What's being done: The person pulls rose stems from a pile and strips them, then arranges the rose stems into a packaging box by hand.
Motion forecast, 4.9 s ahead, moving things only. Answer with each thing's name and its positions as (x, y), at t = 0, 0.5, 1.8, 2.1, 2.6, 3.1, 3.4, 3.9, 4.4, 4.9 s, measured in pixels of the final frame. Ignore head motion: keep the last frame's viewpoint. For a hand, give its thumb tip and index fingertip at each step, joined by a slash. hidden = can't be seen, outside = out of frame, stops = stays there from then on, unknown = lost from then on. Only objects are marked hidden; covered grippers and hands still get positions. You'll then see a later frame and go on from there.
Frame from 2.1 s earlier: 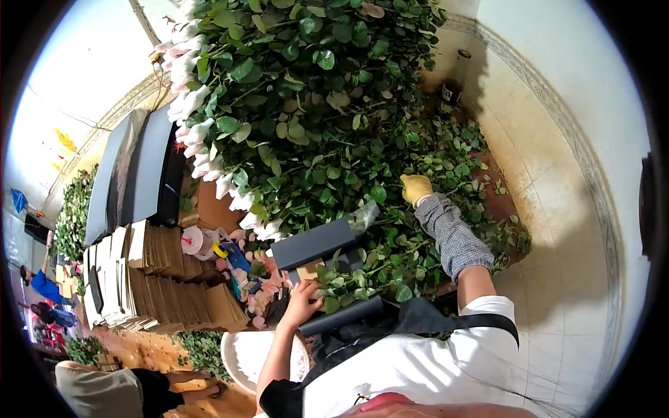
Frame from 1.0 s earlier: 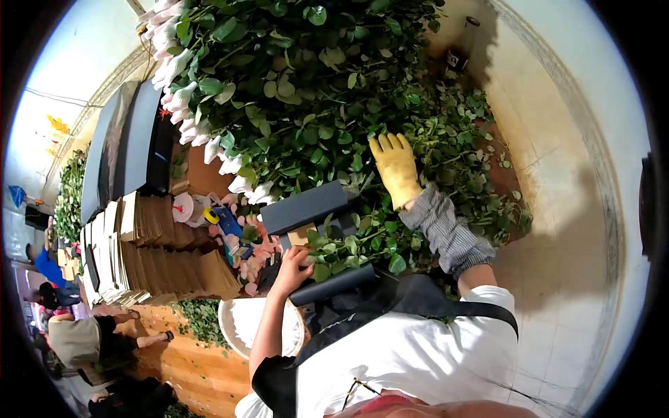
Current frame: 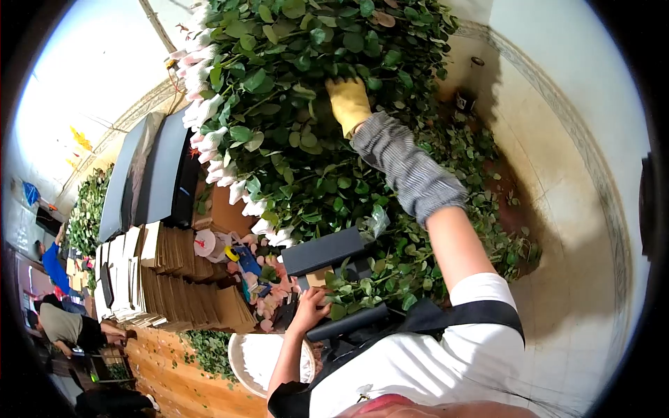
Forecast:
bunch of leafy roses with netted buds: hidden hidden hidden hidden hidden hidden hidden (271, 9) (301, 16) (329, 170)
right hand: (331, 93)/(327, 81) (332, 95)/(332, 91) (325, 68)/(328, 55) (313, 55)/(318, 43) (299, 48)/(299, 28) outside outside outside outside (406, 143)/(402, 129)

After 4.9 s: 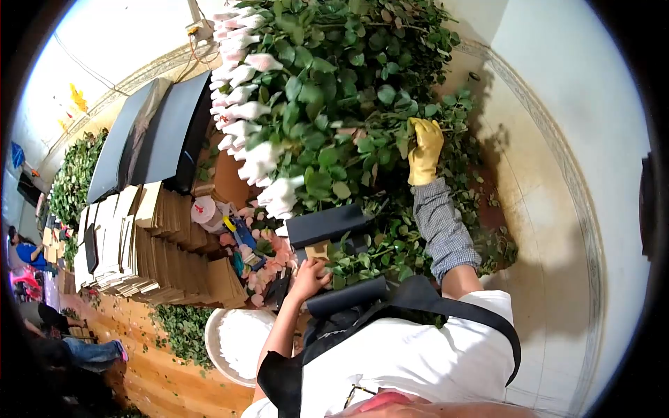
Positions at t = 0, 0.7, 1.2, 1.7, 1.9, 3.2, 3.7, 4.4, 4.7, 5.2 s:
bunch of leafy roses with netted buds: (345, 146) (349, 182) hidden hidden hidden hidden hidden hidden hidden hidden
long-stemmed pink rose: hidden hidden (388, 170) (377, 252) (384, 254) hidden hidden hidden hidden hidden
rose stem with white netted bud: hidden hidden hidden hidden hidden (401, 167) (385, 240) (417, 172) (389, 149) (396, 151)
right hand: (415, 131)/(413, 119) (419, 143)/(418, 131) (452, 136)/(444, 124) (435, 237)/(433, 236) (430, 246)/(425, 236) (436, 169)/(426, 158) (395, 241)/(392, 232) (444, 181)/(448, 153) (389, 164)/(387, 152) (366, 185)/(362, 180)

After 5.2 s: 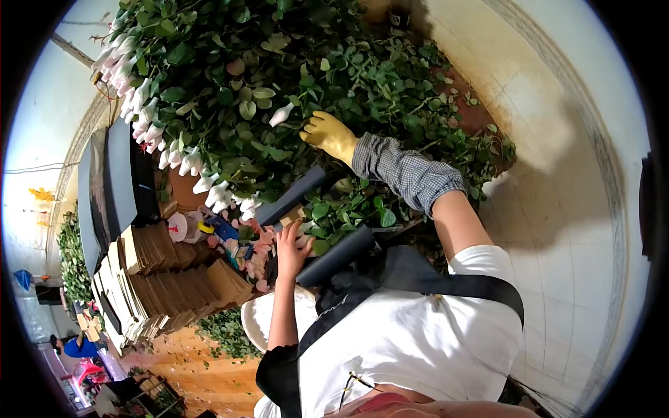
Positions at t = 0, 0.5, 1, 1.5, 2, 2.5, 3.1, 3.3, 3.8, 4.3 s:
rose stem with white netted bud: hidden (312, 105) (343, 174) (317, 49) (343, 88) stops
long-stemmed pink rose: hidden hidden hidden hidden hidden (276, 89) (283, 101) (307, 58) (349, 181) (355, 188)
right hand: (312, 134)/(306, 130) (341, 89)/(319, 80) (364, 165)/(346, 159) (347, 61)/(334, 40) (324, 123)/(315, 120) (335, 61)/(325, 54) (348, 76)/(332, 66) (380, 59)/(367, 42) (390, 154)/(376, 149) (390, 183)/(380, 169)

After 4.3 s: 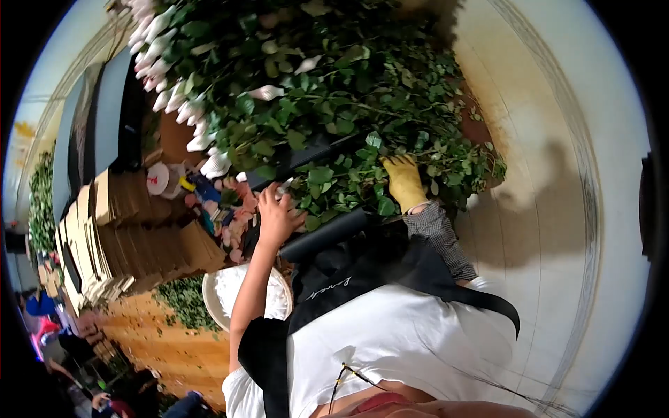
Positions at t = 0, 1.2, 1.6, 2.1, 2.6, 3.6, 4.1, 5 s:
rose stem with white netted bud: hidden hidden hidden (356, 37) (398, 62) hidden hidden hidden
long-stemmed pink rose: hidden hidden hidden hidden hidden hidden (295, 76) (321, 33)
right hand: (390, 173)/(383, 157) (332, 137)/(323, 128) (361, 73)/(359, 61) (361, 45)/(359, 40) (421, 63)/(407, 49) (281, 42)/(277, 39) (308, 81)/(301, 68) (356, 15)/(343, 4)

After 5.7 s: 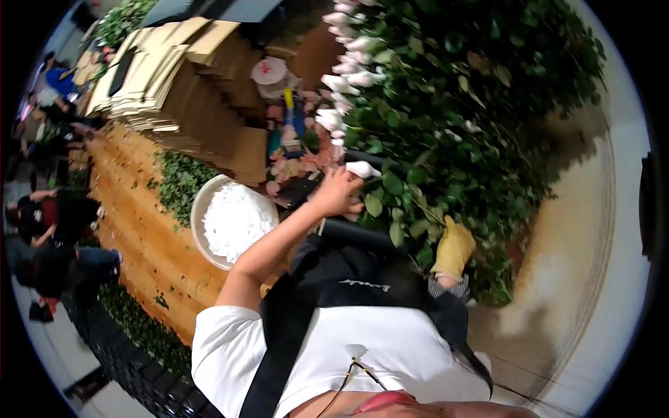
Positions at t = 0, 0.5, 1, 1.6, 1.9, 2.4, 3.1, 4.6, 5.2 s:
long-stemmed pink rose: (418, 204) (413, 202) (419, 194) (407, 198) (411, 198) (410, 192) (406, 187) (419, 185) (421, 185)
white foam net sleeves: hidden hidden hidden (354, 195) (351, 196) (357, 186) (311, 183) (356, 176) (317, 211)
left hand: (359, 208)/(359, 185) (365, 209)/(364, 184) (366, 211)/(367, 186) (353, 210)/(345, 210) (348, 205)/(348, 207) (356, 201)/(342, 194) (322, 180)/(313, 183) (362, 172)/(356, 175) (333, 189)/(328, 191)
right hand: (450, 226)/(449, 215) (444, 216)/(446, 198) (445, 211)/(450, 198) (373, 220)/(374, 210) (376, 221)/(374, 212) (373, 209)/(380, 198) (373, 202)/(382, 194) (382, 188)/(388, 183) (387, 188)/(388, 185)

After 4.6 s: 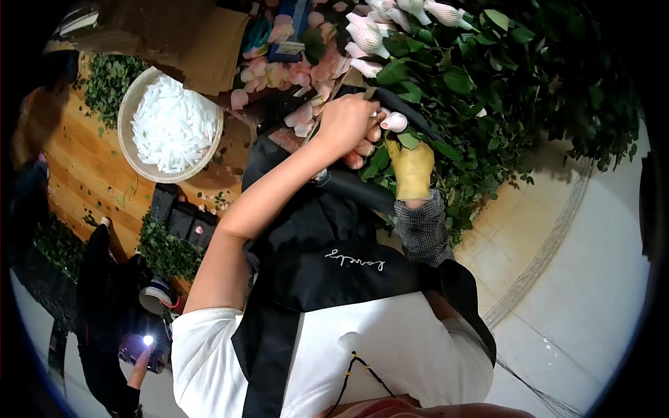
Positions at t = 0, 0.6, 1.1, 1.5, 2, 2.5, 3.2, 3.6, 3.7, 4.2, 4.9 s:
long-stemmed pink rose: (434, 152) (436, 152) (434, 153) (428, 151) (432, 150) (438, 159) (440, 174) (445, 189) (446, 190) stops
white foam net sleeves: (370, 117) (314, 158) (382, 127) (212, 154) hidden hidden hidden hidden hidden hidden hidden
left hand: (383, 117)/(369, 115) (347, 136)/(333, 131) (387, 127)/(377, 125) (205, 138)/(194, 142) (361, 136)/(358, 114) (395, 148)/(405, 128) (402, 155)/(414, 123) (419, 176)/(421, 136) (420, 178)/(423, 137) (419, 185)/(421, 167) (415, 183)/(413, 174)
right hand: (389, 136)/(396, 131) (394, 138)/(396, 133) (397, 139)/(401, 140) (396, 146)/(402, 137) (404, 137)/(410, 127) (402, 148)/(407, 130) (411, 157)/(424, 135) (412, 174)/(415, 151) (415, 177)/(416, 155) (423, 172)/(427, 152) (430, 173)/(434, 149)

